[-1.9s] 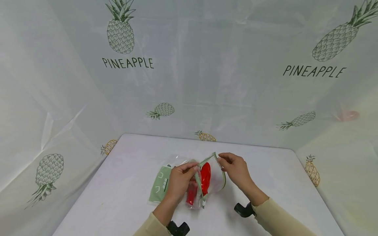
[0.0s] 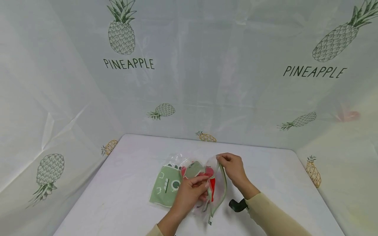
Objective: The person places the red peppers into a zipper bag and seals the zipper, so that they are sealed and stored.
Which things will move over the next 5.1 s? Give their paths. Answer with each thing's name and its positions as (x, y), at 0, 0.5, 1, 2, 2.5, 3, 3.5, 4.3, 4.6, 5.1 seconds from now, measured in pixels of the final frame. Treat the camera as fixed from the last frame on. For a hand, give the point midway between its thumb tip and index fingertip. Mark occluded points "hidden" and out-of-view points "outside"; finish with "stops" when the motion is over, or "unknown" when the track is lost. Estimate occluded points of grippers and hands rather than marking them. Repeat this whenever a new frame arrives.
clear and green zipper bag with red peppers: (188, 184) (190, 182) (199, 173) (208, 160) (205, 163) stops
left hand: (211, 185) (217, 231) (207, 203) (182, 169) (180, 183) (179, 188) stops
right hand: (219, 158) (222, 156) (233, 155) (244, 178) (241, 184) (240, 184) (240, 185) (238, 188) (237, 187) (214, 189)

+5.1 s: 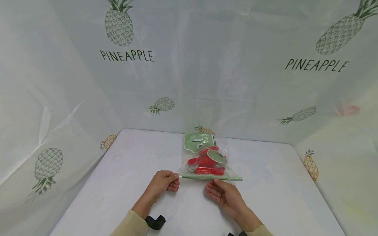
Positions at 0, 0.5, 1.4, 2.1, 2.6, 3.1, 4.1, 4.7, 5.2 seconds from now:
right hand: (214, 183) (185, 183) (180, 180) (184, 179) (187, 178) (187, 179) (191, 178) (193, 178) (196, 178)

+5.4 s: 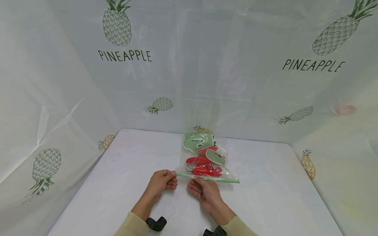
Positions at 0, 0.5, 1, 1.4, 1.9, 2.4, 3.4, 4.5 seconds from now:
right hand: (196, 178) (198, 179) (200, 180) (202, 180) (204, 180) (206, 181) (214, 182) (221, 183)

